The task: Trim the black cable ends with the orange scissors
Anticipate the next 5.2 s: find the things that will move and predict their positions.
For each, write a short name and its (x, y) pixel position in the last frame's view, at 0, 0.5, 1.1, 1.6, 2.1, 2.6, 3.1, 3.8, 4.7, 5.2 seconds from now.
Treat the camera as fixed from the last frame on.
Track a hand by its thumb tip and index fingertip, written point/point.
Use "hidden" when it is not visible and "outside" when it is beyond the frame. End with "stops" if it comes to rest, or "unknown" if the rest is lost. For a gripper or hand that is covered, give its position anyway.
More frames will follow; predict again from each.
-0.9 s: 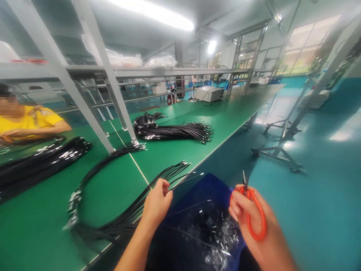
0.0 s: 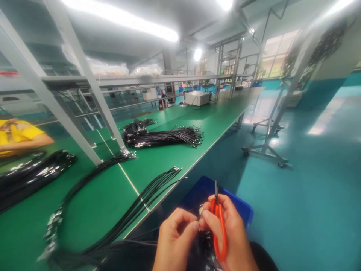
orange scissors: (218, 220) (211, 227) (211, 219) (208, 217) (208, 221) (199, 226) (192, 238) (197, 231) (207, 231) (205, 222)
black cable: (199, 216) (196, 217) (189, 215) (187, 212) (185, 214) (187, 215) (176, 210) (182, 210) (186, 210) (190, 217)
left hand: (200, 219)/(199, 226) (196, 215)/(194, 222) (187, 210)/(187, 210) (187, 217)/(191, 216) (185, 215)/(184, 224) (186, 217)/(185, 226) (176, 211)/(178, 214) (181, 212)/(183, 214) (185, 212)/(188, 214) (190, 219)/(193, 227)
right hand: (200, 207)/(209, 200) (197, 212)/(200, 209) (196, 210)/(199, 211) (192, 206)/(195, 208) (192, 207)/(201, 198) (194, 213)/(192, 211) (175, 250)/(183, 240) (178, 231)/(188, 231) (191, 235)/(198, 229) (190, 209)/(198, 204)

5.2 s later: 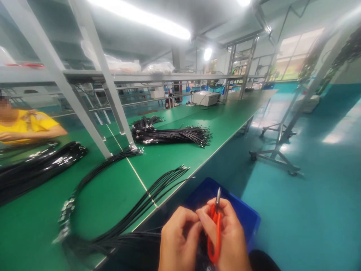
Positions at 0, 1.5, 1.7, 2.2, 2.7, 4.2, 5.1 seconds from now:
orange scissors: (215, 224) (218, 229) (220, 228) (226, 231) (233, 213) (228, 228) (223, 226)
black cable: (199, 217) (199, 211) (199, 211) (196, 209) (161, 228) hidden hidden
black cable: (187, 180) (187, 180) (187, 180) (187, 180) (187, 180) (206, 221) (199, 217)
left hand: (199, 219)/(203, 228) (194, 213)/(197, 220) (194, 212)/(197, 220) (196, 213)/(195, 218) (197, 222)/(202, 224) (209, 226)/(200, 231) (197, 214)/(195, 216)
right hand: (200, 209)/(209, 205) (220, 234)/(205, 233) (218, 229)/(204, 226) (217, 234)/(213, 228) (225, 212)/(218, 208) (210, 215)/(211, 214) (207, 213)/(209, 209)

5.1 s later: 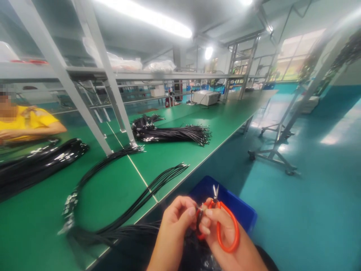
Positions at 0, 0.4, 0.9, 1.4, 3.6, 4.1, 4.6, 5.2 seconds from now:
orange scissors: (221, 218) (219, 216) (214, 213) (219, 221) hidden hidden (218, 217) (212, 218)
black cable: (199, 211) (195, 207) (197, 209) (195, 208) (189, 201) (191, 203) (194, 203) (196, 209)
left hand: (196, 207)/(194, 210) (188, 208)/(196, 209) (199, 214)/(197, 221) (198, 211)/(192, 219) (189, 205)/(190, 209) (190, 207)/(191, 213) (193, 206)/(194, 211) (199, 212)/(199, 221)
right hand: (206, 207)/(208, 203) (203, 203)/(205, 203) (199, 198)/(206, 193) (201, 205)/(209, 199) unknown

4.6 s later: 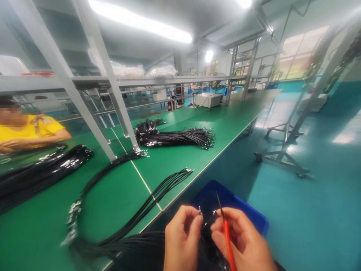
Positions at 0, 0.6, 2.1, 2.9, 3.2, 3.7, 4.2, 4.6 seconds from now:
orange scissors: (227, 229) (220, 229) (221, 230) (223, 229) (226, 237) (216, 238) (221, 244) (222, 240)
black cable: (200, 213) (204, 220) (191, 212) (203, 225) (189, 214) (192, 220) (193, 217) (195, 221)
left hand: (199, 215)/(201, 220) (206, 223)/(206, 232) (195, 216)/(192, 223) (205, 222)/(198, 227) (192, 214)/(190, 222) (191, 220)/(190, 228) (194, 218)/(190, 226) (196, 220)/(193, 224)
right hand: (211, 221)/(217, 209) (203, 216)/(214, 209) (212, 233)/(207, 227) (203, 214)/(209, 211) (203, 236)/(208, 226) (211, 251)/(205, 252) (214, 263)/(207, 247) (218, 246)/(208, 253)

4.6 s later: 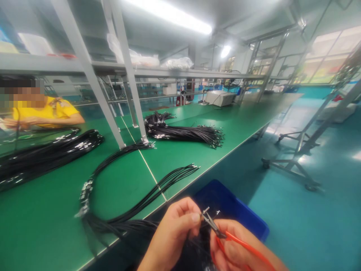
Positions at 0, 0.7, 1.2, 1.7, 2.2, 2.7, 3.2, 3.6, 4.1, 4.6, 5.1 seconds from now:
orange scissors: (227, 237) (223, 247) (239, 219) (251, 222) (260, 237) (253, 235) (244, 231) (242, 230) (244, 236) (244, 232) (240, 230)
black cable: hidden hidden (171, 181) (181, 179) (226, 212) (222, 220) (219, 222) (219, 220) (218, 221) (215, 220) (211, 216)
left hand: (203, 215)/(198, 218) (202, 212)/(198, 217) (168, 188)/(172, 188) (176, 185)/(180, 181) (220, 216)/(225, 220) (220, 225)/(223, 234) (219, 226)/(216, 233) (218, 215)/(214, 222) (220, 218)/(218, 226) (211, 214)/(210, 217) (209, 220)/(212, 222)
right hand: (223, 243)/(210, 247) (206, 262)/(217, 251) (223, 211)/(223, 212) (231, 202)/(234, 201) (237, 212)/(242, 205) (230, 212)/(234, 207) (225, 215)/(224, 212) (218, 216)/(223, 213) (220, 219)/(225, 218) (223, 217)/(225, 212) (221, 213)/(221, 210)

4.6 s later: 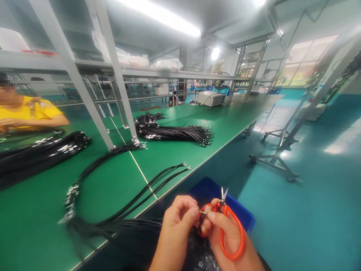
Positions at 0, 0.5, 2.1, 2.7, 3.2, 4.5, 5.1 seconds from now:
orange scissors: (227, 221) (223, 220) (217, 230) (212, 226) (204, 235) (205, 232) (213, 230)
black cable: (201, 213) (198, 210) (192, 207) (193, 207) (186, 203) (191, 205) (193, 204)
left hand: (198, 208)/(197, 211) (197, 213)/(199, 215) (194, 211)/(190, 220) (194, 209)/(190, 218) (188, 205)/(187, 208) (191, 206)/(192, 210) (193, 206)/(195, 210)
right hand: (209, 209)/(211, 205) (207, 206)/(207, 203) (209, 215)/(206, 211) (204, 208)/(204, 207) (189, 244)/(197, 231) (188, 236)/(197, 231) (195, 231)/(205, 225)

